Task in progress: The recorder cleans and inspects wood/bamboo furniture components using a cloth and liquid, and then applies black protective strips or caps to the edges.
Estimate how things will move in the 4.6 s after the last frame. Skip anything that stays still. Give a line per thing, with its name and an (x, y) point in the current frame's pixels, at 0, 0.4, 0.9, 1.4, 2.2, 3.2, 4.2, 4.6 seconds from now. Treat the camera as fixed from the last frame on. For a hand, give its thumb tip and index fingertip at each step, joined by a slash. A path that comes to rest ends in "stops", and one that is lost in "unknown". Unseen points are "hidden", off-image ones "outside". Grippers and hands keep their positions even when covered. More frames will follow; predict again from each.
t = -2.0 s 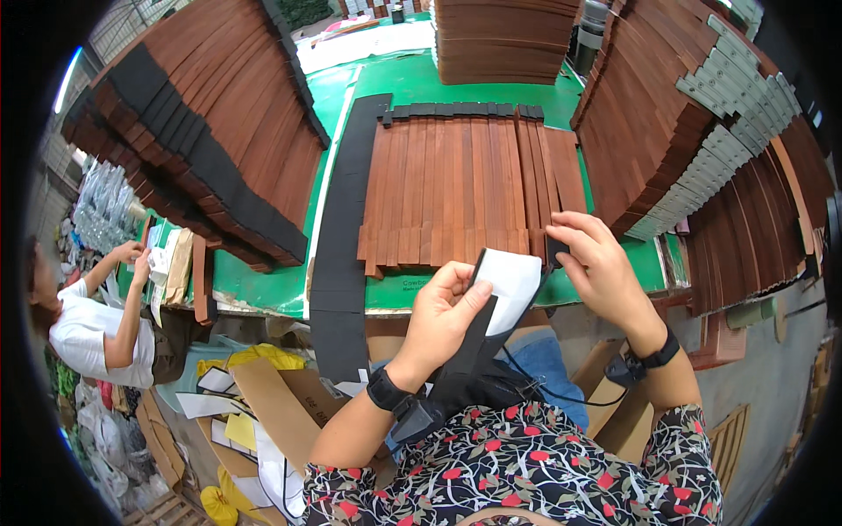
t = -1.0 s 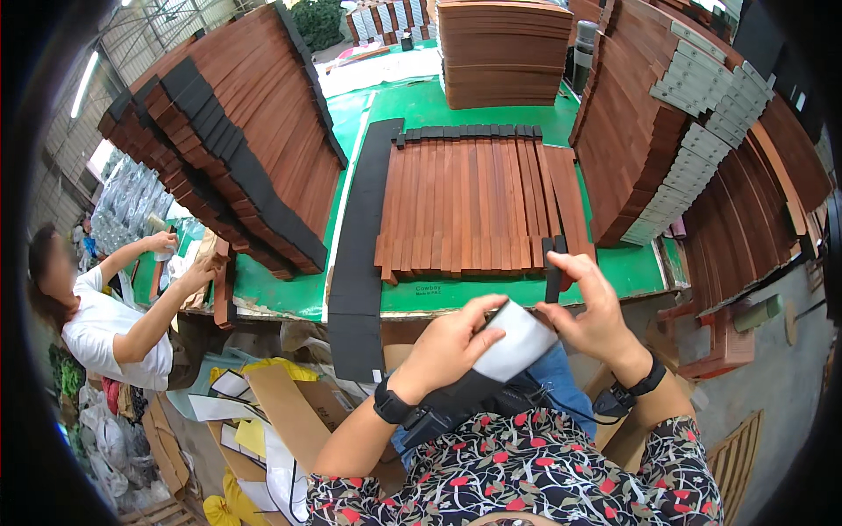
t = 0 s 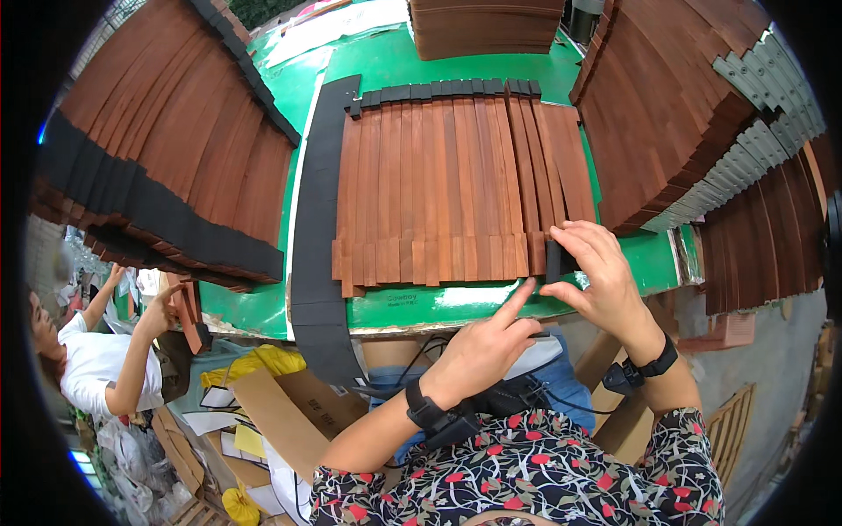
black adhesive pad sheet with white backing: (524, 368) (525, 363) (527, 362) (528, 363) (533, 357) (532, 353) stops
small black adhesive pad: (553, 260) (541, 255) (556, 252) (546, 252) (538, 252) stops
right hand: (550, 291)/(557, 232) (540, 287)/(546, 225) (561, 283)/(560, 225) (552, 283)/(551, 226) (543, 284)/(543, 226) (544, 285)/(543, 226) (546, 285)/(545, 218) (544, 279)/(536, 228)

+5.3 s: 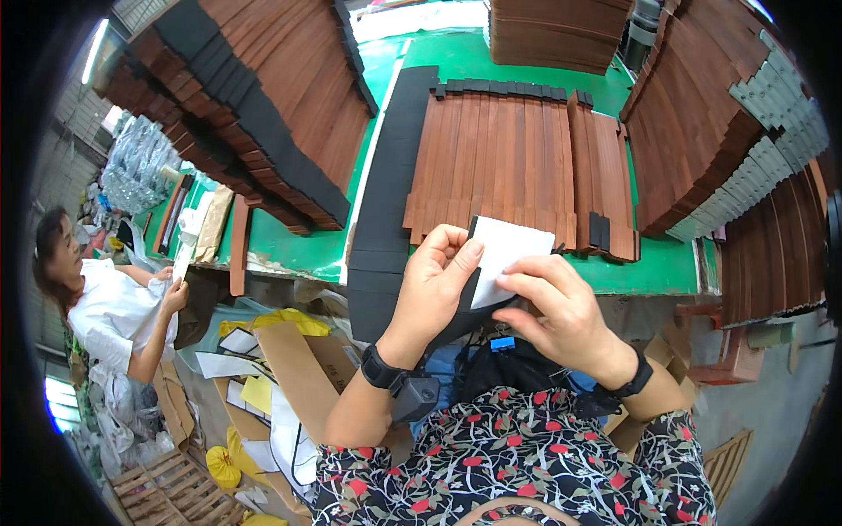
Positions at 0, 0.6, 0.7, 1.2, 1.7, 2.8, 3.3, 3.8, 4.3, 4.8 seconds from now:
black adhesive pad sheet with white backing: (489, 283) (481, 290) (478, 291) (454, 274) (526, 348) (539, 341) (524, 337) stops
small black adhesive pad: hidden hidden (478, 313) (578, 242) (595, 232) (575, 236) (579, 270) (565, 299) (562, 300) (576, 293)
left hand: (478, 241)/(476, 246) (458, 251)/(460, 263) (453, 247)/(455, 259) (422, 231)/(425, 213) (548, 316)/(548, 270) (569, 319)/(562, 264) (550, 286)/(545, 283) (550, 287)/(551, 287) (548, 288)/(547, 285) (542, 287)/(543, 287)
right hand: (503, 318)/(507, 286) (475, 323)/(485, 297) (479, 323)/(490, 301) (563, 260)/(580, 220) (584, 259)/(600, 206) (579, 261)/(577, 211) (580, 302)/(575, 241) (569, 329)/(559, 269) (564, 331)/(555, 271) (592, 317)/(556, 276)

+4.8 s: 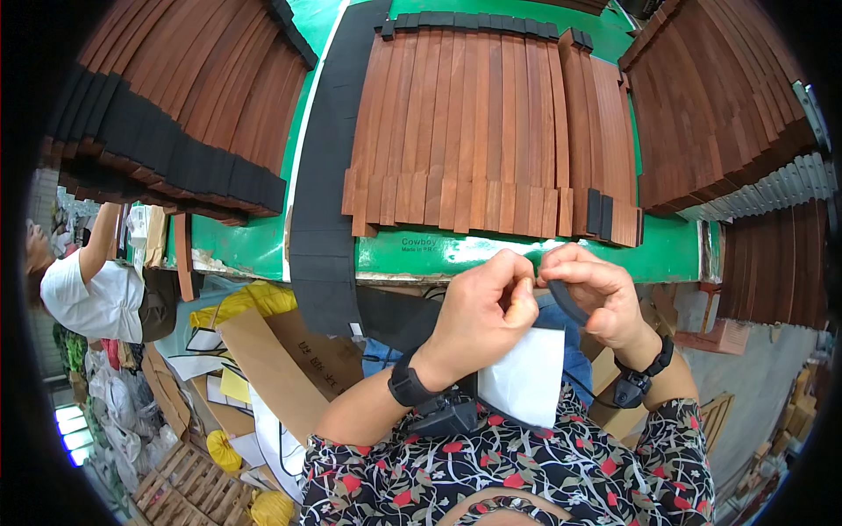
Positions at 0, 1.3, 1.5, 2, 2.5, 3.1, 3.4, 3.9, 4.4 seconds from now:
small black adhesive pad: (566, 301) (568, 214) stops
left hand: (523, 283)/(524, 283) (547, 309)/(559, 282) (547, 308)/(560, 281) (546, 309)/(560, 282) (548, 310)/(561, 284) (548, 305)/(558, 286) (552, 296)/(564, 272) (550, 294)/(557, 271) (548, 292)/(553, 270)
right hand: (584, 336)/(541, 272) (567, 243)/(573, 183) unknown

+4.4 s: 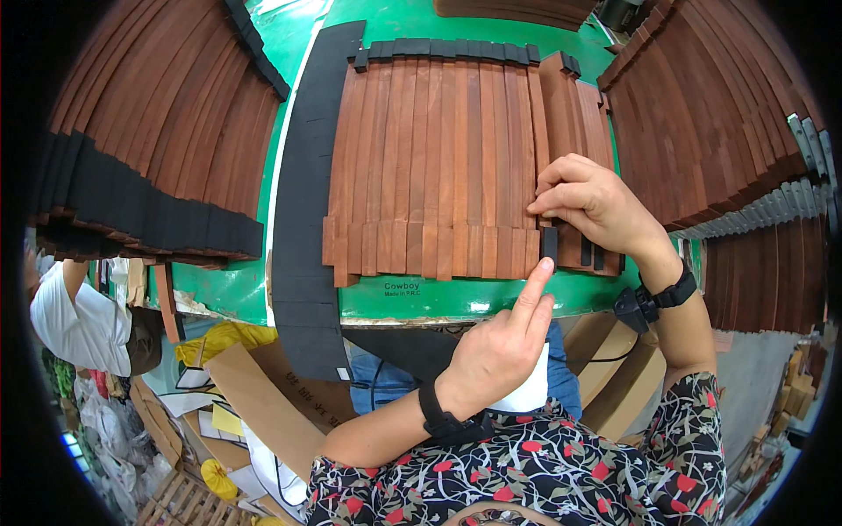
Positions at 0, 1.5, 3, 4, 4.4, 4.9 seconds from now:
black adhesive pad sheet with white backing: (505, 392) (505, 392) (477, 362) (427, 350) (422, 347) (423, 372)
small black adhesive pad: (549, 243) (547, 245) hidden (550, 260) stops
left hand: (533, 323)/(537, 302) (528, 320)/(532, 301) (416, 378)/(415, 357) (417, 355)/(426, 358) (406, 355)/(415, 357) (437, 407)/(432, 397)
right hand: (549, 212)/(541, 207) (551, 215)/(552, 209) (477, 410)/(487, 399) (452, 399)/(439, 358) (446, 391)/(434, 358) (453, 404)/(435, 370)

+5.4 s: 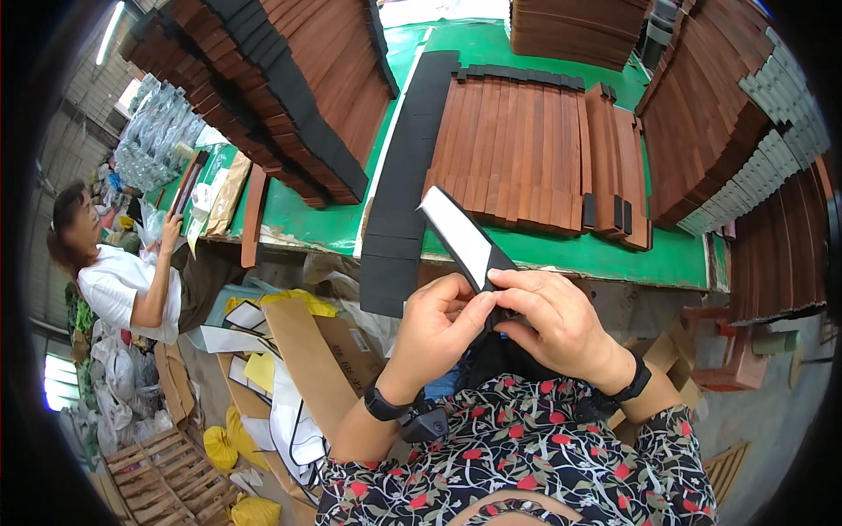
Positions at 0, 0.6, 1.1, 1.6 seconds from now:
black adhesive pad sheet with white backing: (479, 266) (473, 261) (470, 264) (439, 244)
left hand: (486, 296)/(480, 305) (486, 303)/(482, 311) (485, 301)/(485, 297) (437, 275)/(446, 285)
right hand: (504, 329)/(502, 292) (503, 312)/(513, 288) (501, 307)/(505, 287) (514, 316)/(534, 296)

